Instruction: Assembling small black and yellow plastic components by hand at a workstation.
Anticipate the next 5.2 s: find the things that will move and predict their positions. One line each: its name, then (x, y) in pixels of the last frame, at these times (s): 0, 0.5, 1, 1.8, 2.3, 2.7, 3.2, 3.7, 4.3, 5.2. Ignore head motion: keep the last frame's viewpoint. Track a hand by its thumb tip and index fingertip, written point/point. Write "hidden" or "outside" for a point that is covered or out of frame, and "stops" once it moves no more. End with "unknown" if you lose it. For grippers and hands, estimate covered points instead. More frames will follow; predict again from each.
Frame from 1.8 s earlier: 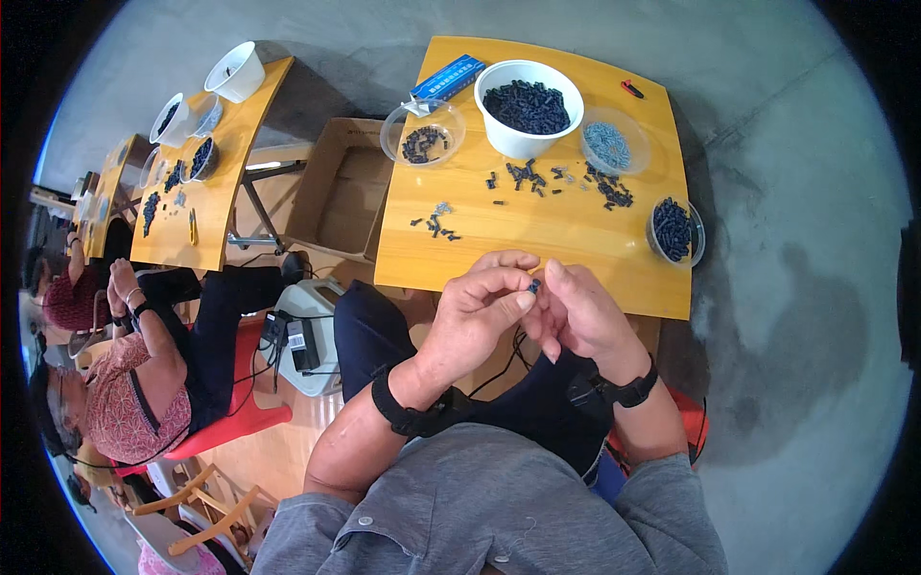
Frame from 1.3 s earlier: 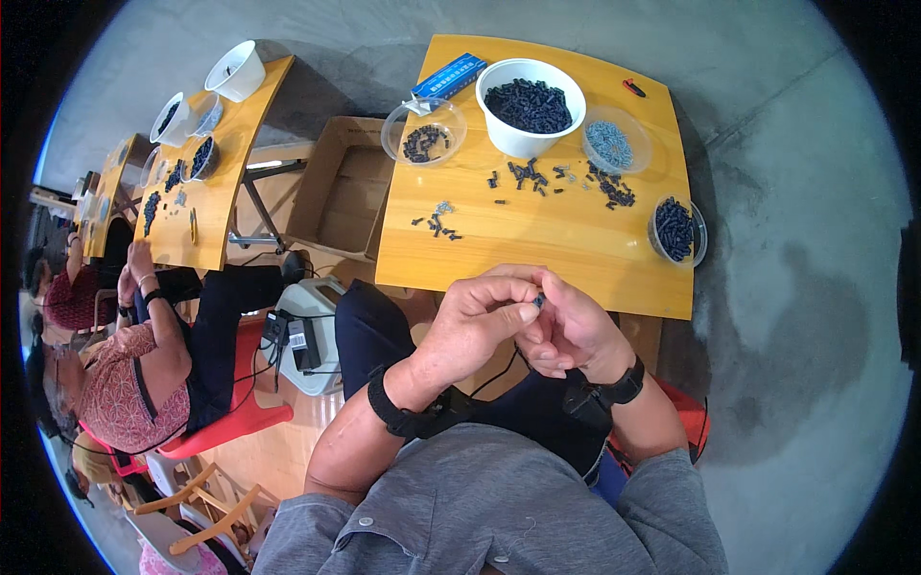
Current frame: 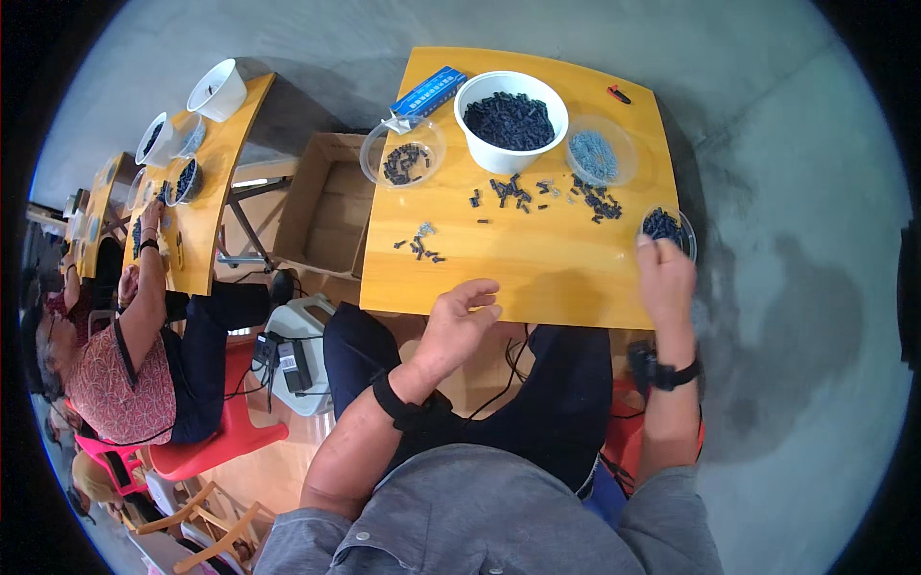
small black plastic housing: hidden hidden hidden (498, 275) (484, 281) (482, 283) (480, 284) (502, 287) (508, 319) (511, 321)
tiny light blue plastic insert: hidden hidden hidden hidden hidden hidden hidden (529, 266) (513, 321) (515, 323)
left hand: (499, 309)/(503, 288) (479, 277)/(482, 276) (480, 279)/(483, 278) (491, 271)/(500, 274) (481, 286)/(484, 287) (479, 287)/(483, 289) (477, 289)/(482, 290) (497, 293)/(503, 289) (504, 324)/(511, 323) (506, 330)/(518, 323)
right hand: (645, 240)/(649, 261) (595, 212)/(595, 211) (521, 198)/(531, 193) (501, 277)/(508, 274) (567, 209)/(568, 210) (554, 201)/(558, 201) (563, 208)/(565, 209) (538, 266)/(537, 270) (526, 323)/(519, 324) (526, 332)/(528, 328)

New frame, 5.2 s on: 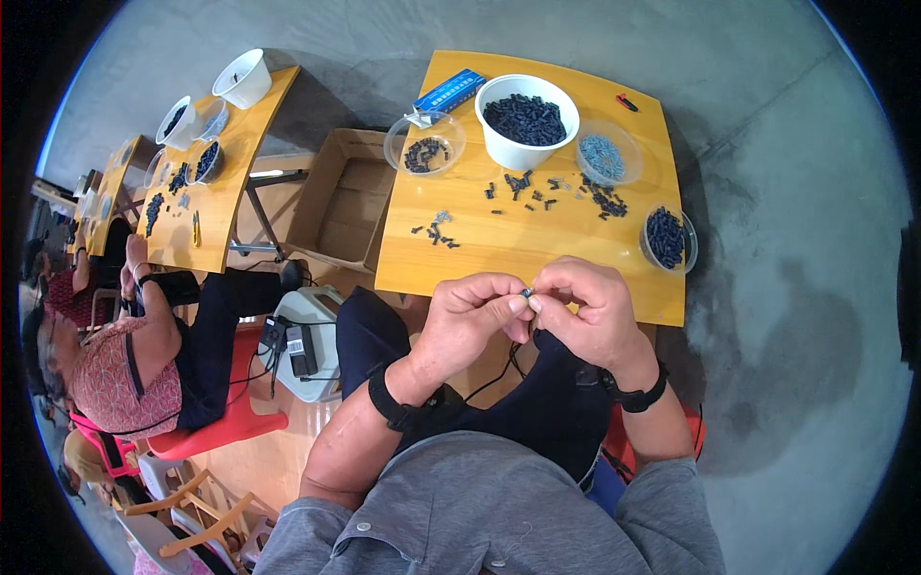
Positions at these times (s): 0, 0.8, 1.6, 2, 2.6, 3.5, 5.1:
small black plastic housing: (525, 293) (518, 293) (504, 303) (495, 280) (509, 284) stops
small black plastic plug: (497, 213) (497, 213) (494, 209) (513, 217) (520, 273) stops
left hand: (520, 301)/(531, 296) (514, 298)/(523, 298) (500, 307)/(506, 310) (488, 288)/(494, 281) (501, 293)/(510, 284) (508, 291)/(516, 284) (509, 294)/(521, 291)
right hand: (540, 301)/(541, 296) (532, 296)/(528, 293) (502, 215)/(504, 213) (520, 223)/(516, 225) (533, 276)/(528, 270) stops

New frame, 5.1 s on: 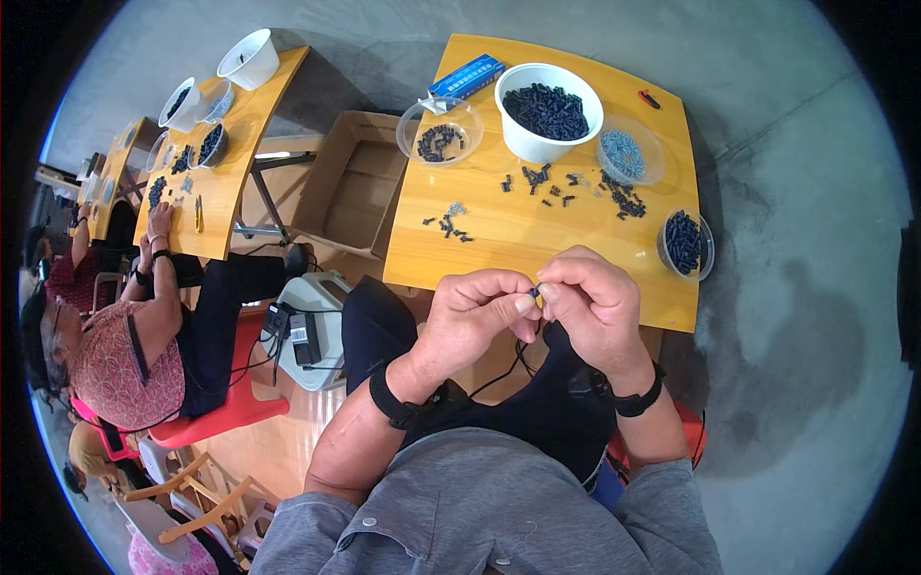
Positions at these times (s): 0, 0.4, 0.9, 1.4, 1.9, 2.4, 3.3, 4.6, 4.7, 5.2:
small black plastic housing: (534, 292) (537, 290) (534, 290) (545, 307) (544, 314) (545, 317) (549, 321) hidden hidden hidden
left hand: (526, 300)/(539, 297) (528, 298)/(540, 293) (531, 298)/(540, 296) (538, 311)/(552, 310) (538, 321)/(550, 318) (537, 324)/(549, 320) (541, 333)/(553, 331) (546, 325)/(564, 312) (546, 307)/(555, 279) (507, 265)/(506, 259)
right hand: (547, 286)/(547, 281) (548, 285)/(548, 282) (542, 290)/(540, 285) (557, 306)/(547, 301) (554, 314)/(544, 312) (556, 314)/(545, 315) (576, 295)/(544, 361) (550, 294)/(540, 329) (623, 263)/(622, 296) (675, 223)/(683, 236)

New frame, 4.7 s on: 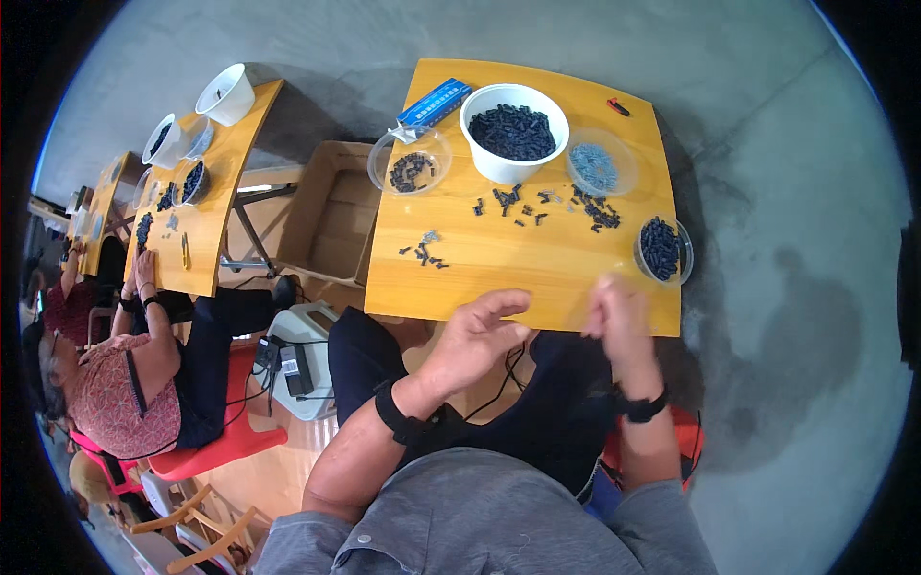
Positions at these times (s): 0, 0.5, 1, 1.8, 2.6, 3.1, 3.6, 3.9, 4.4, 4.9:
small black plastic housing: hidden hidden hidden (506, 217) (504, 274) (482, 280) stops
left hand: (525, 327)/(533, 299) (488, 287)/(487, 280) (482, 286)/(483, 283) (477, 282)/(479, 273) (503, 284)/(505, 273) (482, 287)/(486, 285) (481, 293)/(483, 291) stops
right hand: (601, 278)/(602, 311) (654, 231)/(664, 244) (506, 197)/(518, 202) (508, 223)/(506, 226) (509, 281)/(503, 278) (562, 247)/(559, 244) (590, 216)/(590, 210) (588, 217)/(588, 214) (582, 217)/(586, 215) (580, 218)/(581, 210)

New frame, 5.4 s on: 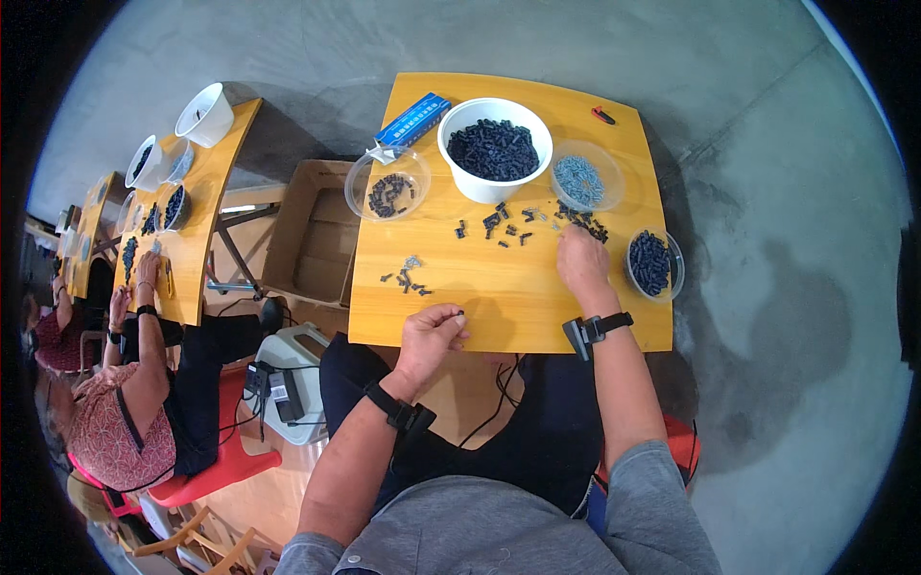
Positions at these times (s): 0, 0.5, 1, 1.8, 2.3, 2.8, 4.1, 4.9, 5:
small black plastic housing: (462, 312) (461, 306) (480, 336) (482, 386) (489, 403) (489, 422) (492, 427) (487, 395) (477, 394)
tiny light blue plastic insert: hidden hidden (492, 331) (483, 396) (490, 412) (490, 427) hidden hidden hidden
left hand: (461, 319)/(464, 314) (459, 315)/(463, 311) (477, 344)/(481, 336) (481, 393)/(488, 387) (485, 411)/(494, 404) (487, 431)/(496, 426) (489, 427)/(499, 418) (482, 404)/(488, 400) (476, 401)/(481, 398)
right hand: (568, 241)/(569, 241) (564, 247)/(565, 249) (504, 332)/(493, 331) (499, 397)/(487, 396) (504, 417)/(502, 418) (503, 433)/(499, 433) (505, 437)/(503, 439) (531, 285)/(528, 284) (532, 264)/(531, 263)

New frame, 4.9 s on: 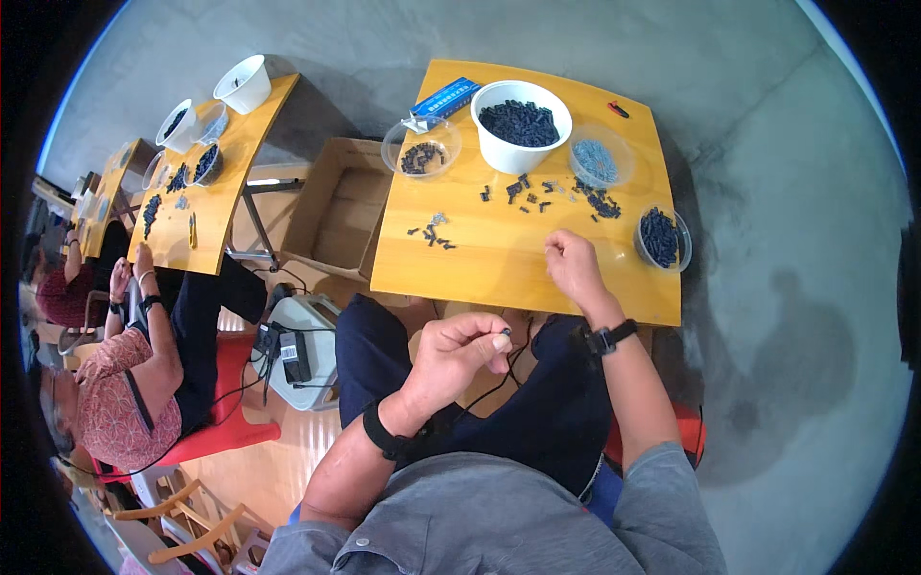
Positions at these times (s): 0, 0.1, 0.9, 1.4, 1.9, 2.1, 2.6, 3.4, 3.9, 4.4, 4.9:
small black plastic housing: (507, 331) (497, 331) (489, 307) (500, 313) (501, 319) (500, 319) (499, 316) (501, 311) (505, 314) (502, 304) (505, 314)
small black plastic plug: hidden hidden (532, 218) (528, 284) (510, 310) (507, 312) (504, 312) (506, 306) (513, 307) (506, 300) hidden
left hand: (501, 339)/(507, 337) (495, 339)/(500, 336) (485, 316)/(490, 307) (496, 323)/(501, 314) (498, 328)/(506, 317) (498, 329)/(506, 319) (498, 324)/(506, 316) (499, 319)/(507, 310) (502, 324)/(511, 317) (501, 316)/(506, 309) (501, 323)/(511, 317)
right hand: (548, 249)/(544, 248) (549, 232)/(548, 231) (534, 222)/(535, 219) (536, 283)/(528, 275) (519, 313)/(513, 303) (517, 316)/(512, 306) (514, 313)/(511, 304) (515, 310)/(514, 300) (520, 312)/(520, 302) (515, 306)/(514, 297) (513, 312)/(512, 304)

